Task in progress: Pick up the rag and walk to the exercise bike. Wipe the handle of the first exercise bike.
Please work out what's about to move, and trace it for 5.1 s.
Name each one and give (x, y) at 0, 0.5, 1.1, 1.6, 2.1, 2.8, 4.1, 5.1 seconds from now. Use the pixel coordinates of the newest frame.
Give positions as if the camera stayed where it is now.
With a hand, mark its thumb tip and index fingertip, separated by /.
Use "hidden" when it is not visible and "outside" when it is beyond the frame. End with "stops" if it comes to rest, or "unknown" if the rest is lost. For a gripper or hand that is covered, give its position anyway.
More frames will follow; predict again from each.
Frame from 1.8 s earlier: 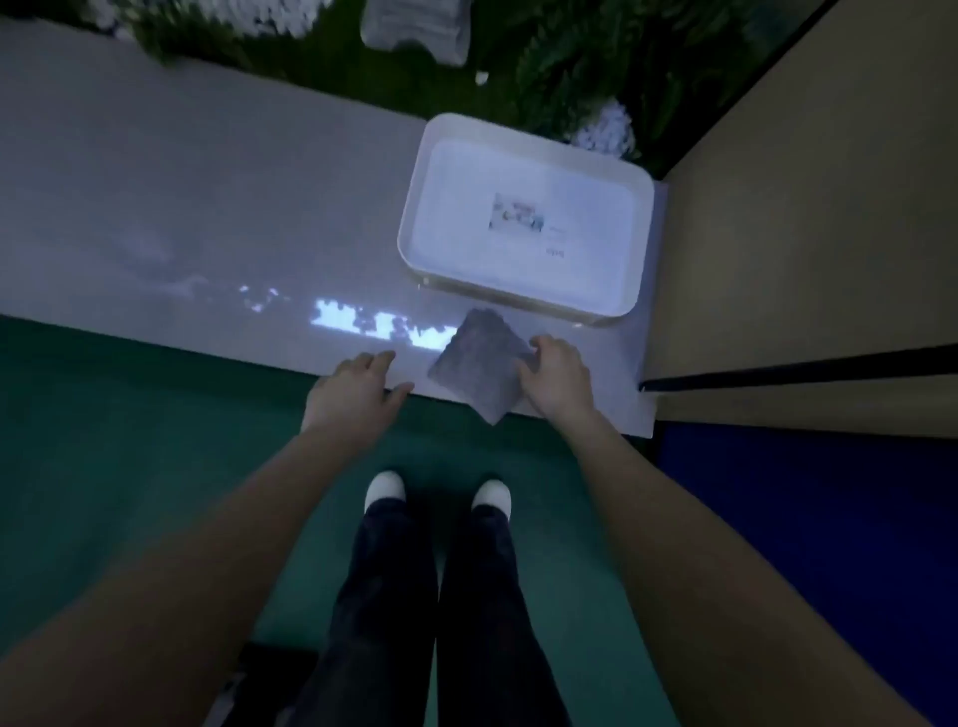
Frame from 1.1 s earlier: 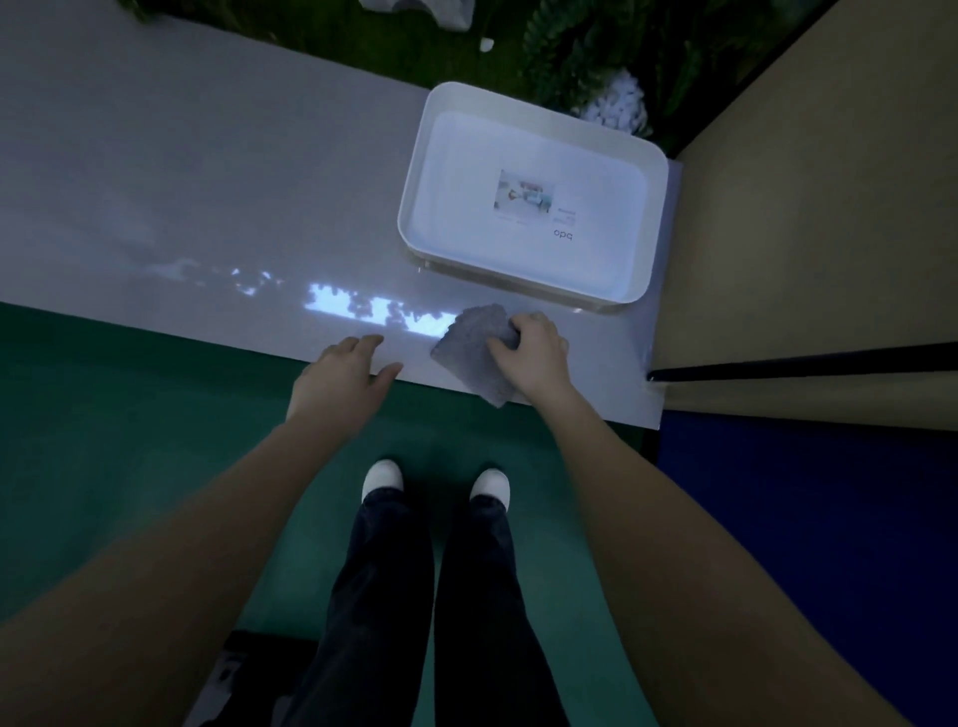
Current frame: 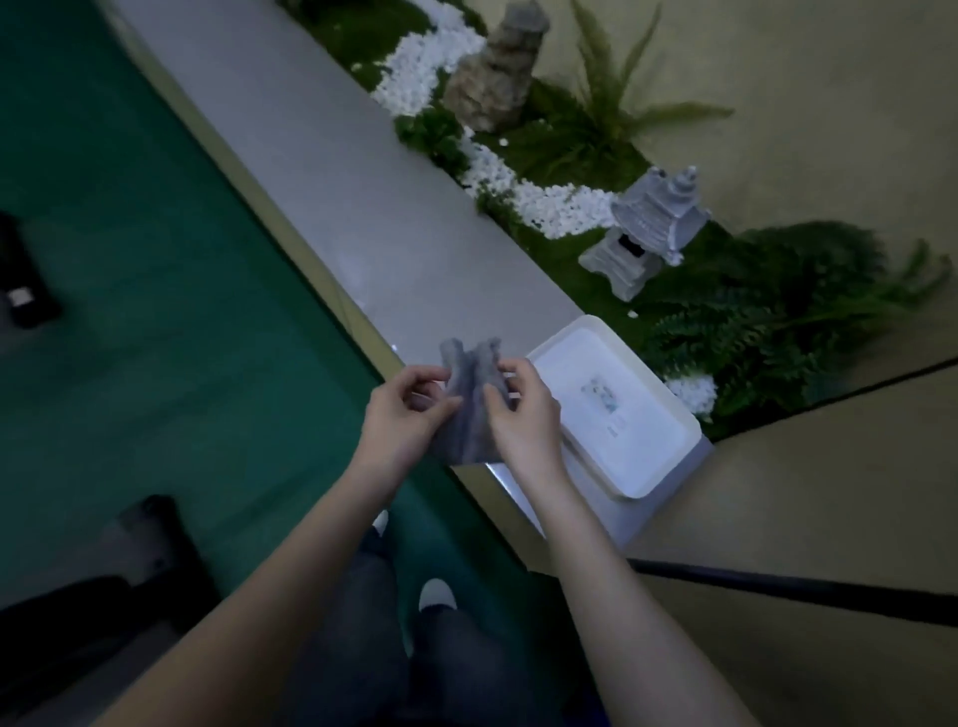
gray rag: (470, 402) (341, 496) outside outside hidden hidden hidden hidden
left hand: (457, 400)/(451, 381) (280, 525)/(274, 507) outside outside unknown
right hand: (486, 380)/(488, 375) (345, 467)/(337, 452) outside unknown

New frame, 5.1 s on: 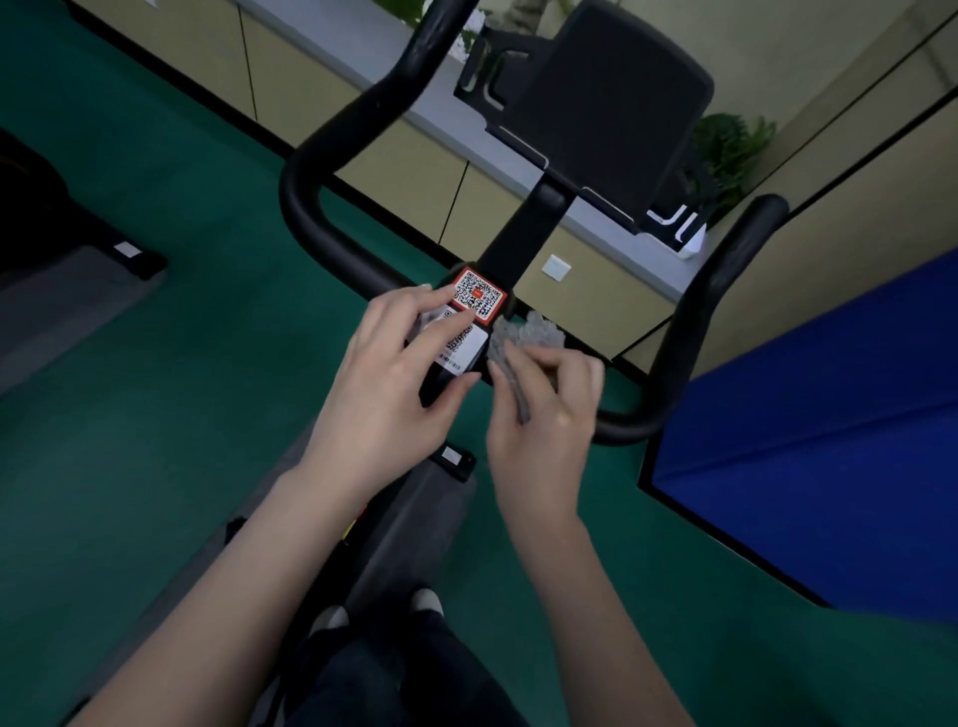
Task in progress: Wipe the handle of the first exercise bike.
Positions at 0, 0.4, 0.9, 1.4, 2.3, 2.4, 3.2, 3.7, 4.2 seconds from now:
gray rag: (524, 352) (522, 361) (515, 375) (502, 423) (476, 459) (465, 452) (678, 435) (601, 399) (620, 406)
left hand: (469, 370)/(462, 314) (469, 371)/(463, 314) (459, 376)/(466, 313) (458, 374)/(463, 314) (462, 363)/(467, 314) (485, 363)/(493, 318) (550, 407)/(531, 365) stops
right hand: (508, 362)/(514, 342) (505, 377)/(510, 355) (500, 391)/(502, 367) (483, 425)/(498, 408) (499, 421)/(501, 419) (484, 410)/(483, 407) (660, 416)/(679, 404) (594, 372)/(590, 367) (618, 416)/(621, 394)

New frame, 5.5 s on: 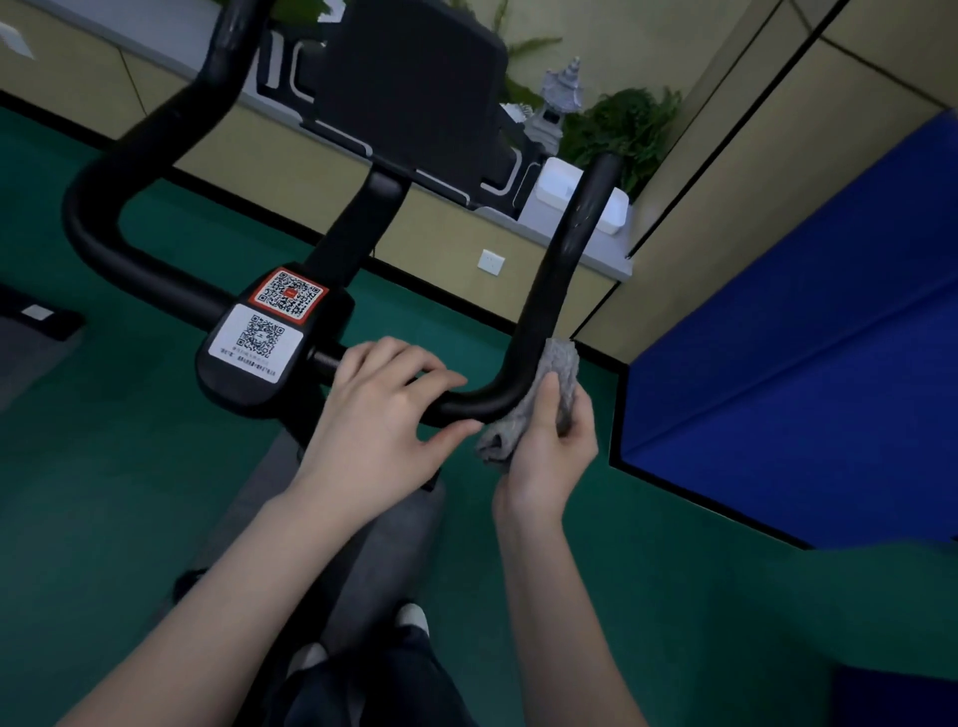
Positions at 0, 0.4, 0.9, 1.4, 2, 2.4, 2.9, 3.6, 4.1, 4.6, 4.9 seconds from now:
gray rag: (536, 402) (523, 338) (512, 355) (499, 352) (554, 370) (546, 370) (560, 331) (580, 302) (573, 305) (540, 280) (515, 286)
left hand: (476, 421)/(455, 383) (490, 420)/(473, 392) (497, 417)/(482, 385) (493, 417)/(480, 388) (489, 423)/(471, 396) (499, 417)/(474, 391) (559, 355)/(527, 314) (549, 352)/(531, 314) (549, 352)/(527, 319) stops
right hand: (551, 378)/(542, 366) (503, 339)/(506, 321) (471, 360)/(484, 364) (475, 349)/(484, 354) (544, 379)/(552, 352) (536, 371)/(532, 345) (538, 340)/(533, 316) (577, 291)/(585, 273) (564, 299)/(562, 279) (539, 292)/(522, 281) (510, 276)/(504, 286)

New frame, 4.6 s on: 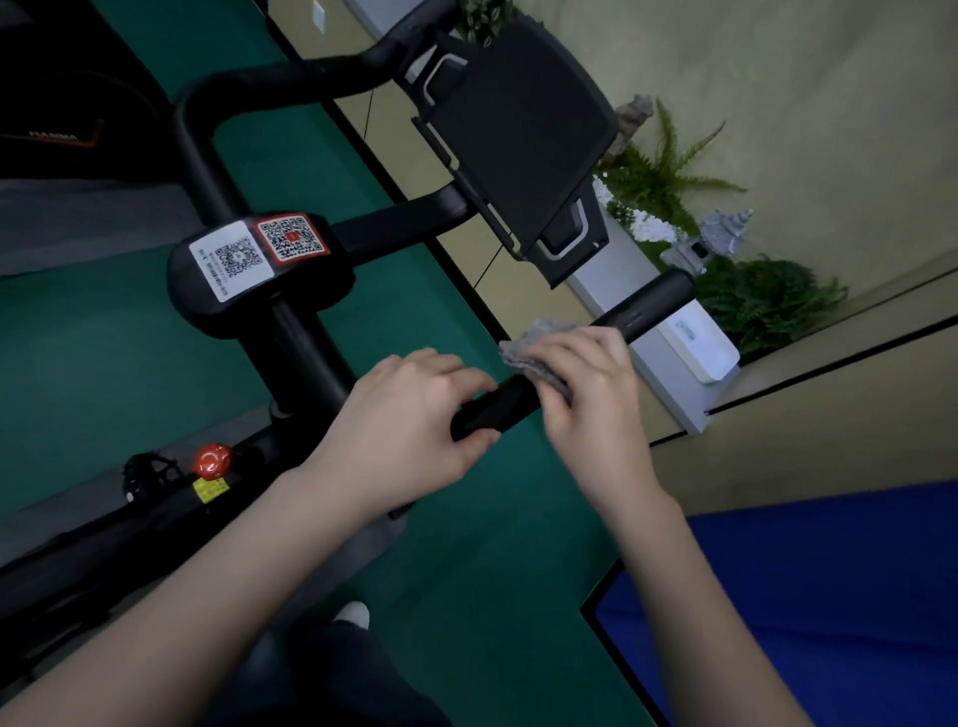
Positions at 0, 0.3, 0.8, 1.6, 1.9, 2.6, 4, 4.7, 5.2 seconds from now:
gray rag: (539, 357) (517, 351) (546, 338) (594, 357) (614, 352) (636, 362) (581, 373) (662, 331) (617, 311)
left hand: (502, 428)/(501, 383) (501, 427)/(498, 383) (499, 424)/(496, 384) (503, 429)/(501, 386) (501, 433)/(499, 387) (564, 394)/(564, 342) (569, 393)/(566, 340) (585, 374)/(581, 330) (588, 372)/(579, 328)
right hand: (533, 368)/(520, 347) (516, 339)/(507, 345) (536, 325)/(538, 342) (591, 356)/(602, 331) (607, 345)/(622, 327) (649, 350)/(667, 339) (596, 355)/(595, 329) (650, 319)/(670, 301) (622, 322)/(618, 295)

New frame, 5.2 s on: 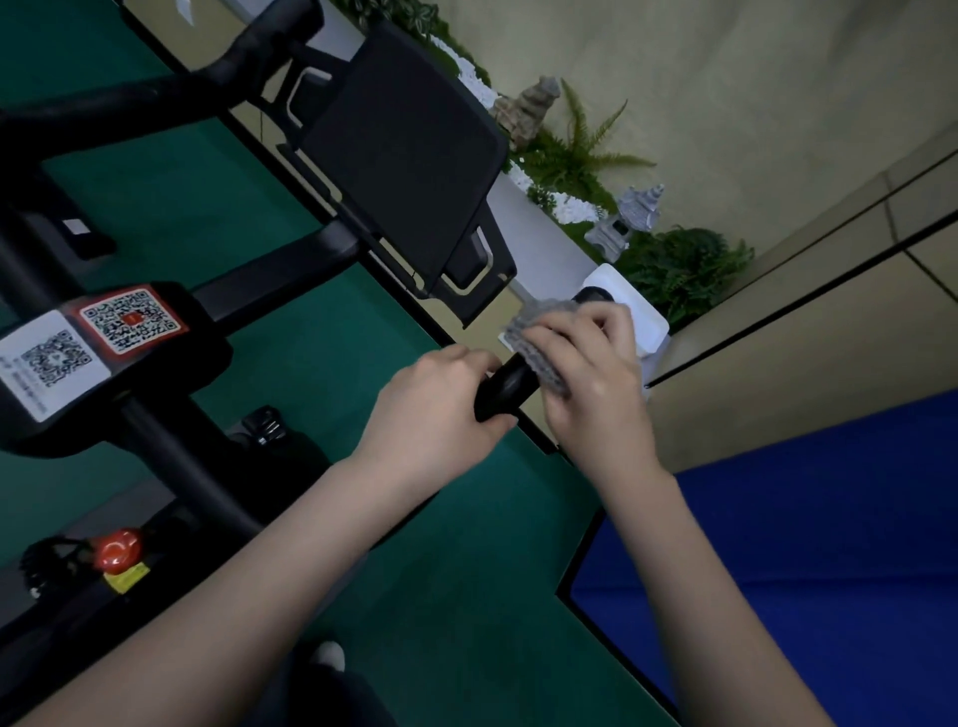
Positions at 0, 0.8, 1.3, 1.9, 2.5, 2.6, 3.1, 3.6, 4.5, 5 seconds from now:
gray rag: (539, 342) (600, 303) (606, 318) (604, 325) (499, 445) (484, 456) (339, 544) (197, 427) (548, 367) (531, 326)
left hand: (517, 412)/(502, 363) (520, 411)/(504, 357) (519, 415)/(504, 366) (476, 419)/(452, 378) (321, 514)/(312, 477) (285, 498)/(281, 459) (87, 407)/(115, 357) (60, 410)/(88, 374) (89, 383)/(125, 351) (109, 378)/(138, 346)
right hand: (546, 351)/(537, 325) (595, 271)/(577, 269) (623, 286)/(605, 287) (604, 321)/(610, 293) (489, 431)/(495, 405) (476, 439)/(481, 416) (324, 530)/(345, 500) (175, 369)/(209, 355) (550, 339)/(553, 328) (543, 322)/(537, 335)

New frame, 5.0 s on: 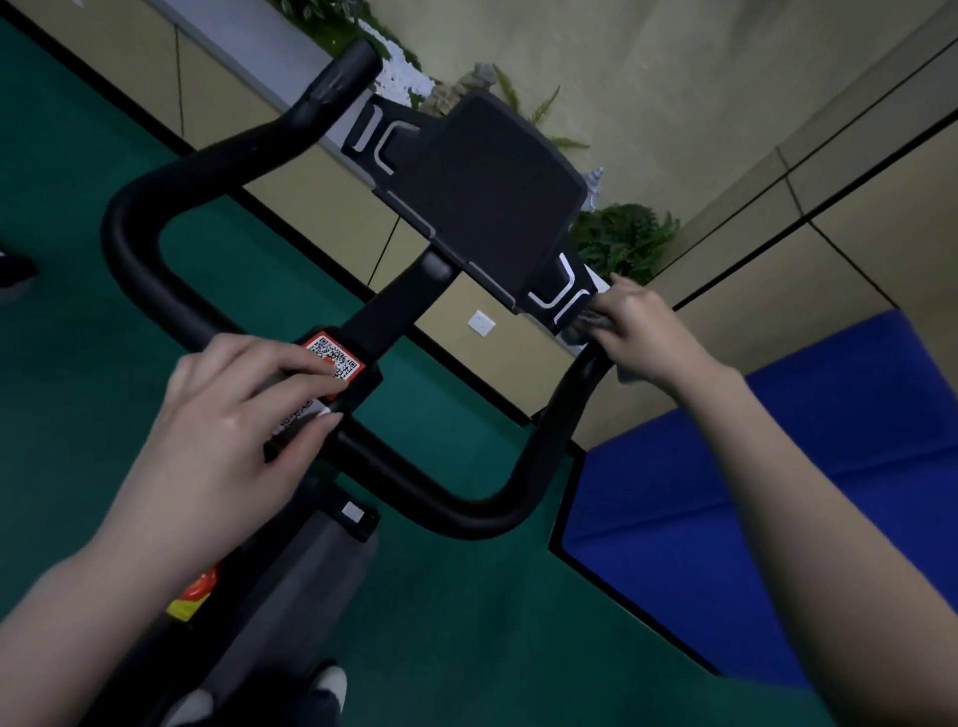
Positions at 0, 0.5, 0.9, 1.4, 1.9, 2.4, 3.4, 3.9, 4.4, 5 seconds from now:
gray rag: (591, 324) (509, 442) (427, 452) (643, 417) (613, 361) (557, 479) (362, 501) (349, 493) (538, 588) (744, 674)
left hand: (337, 412)/(336, 383) (333, 416)/(336, 382) (330, 414)/(333, 384) (331, 417)/(335, 384) (333, 412)/(335, 379) (327, 420)/(333, 382) (282, 454)/(303, 413) (248, 465)/(265, 426) (400, 513)/(421, 475) (631, 629)/(644, 589)
right hand: (601, 320)/(597, 331) (503, 436)/(489, 435) (421, 430)/(415, 446) (683, 399)/(681, 385) (636, 336)/(645, 331) (564, 459)/(587, 432) (337, 477)/(364, 485) (328, 470)/(352, 482) (498, 589)/(543, 551) (780, 682)/(740, 623)

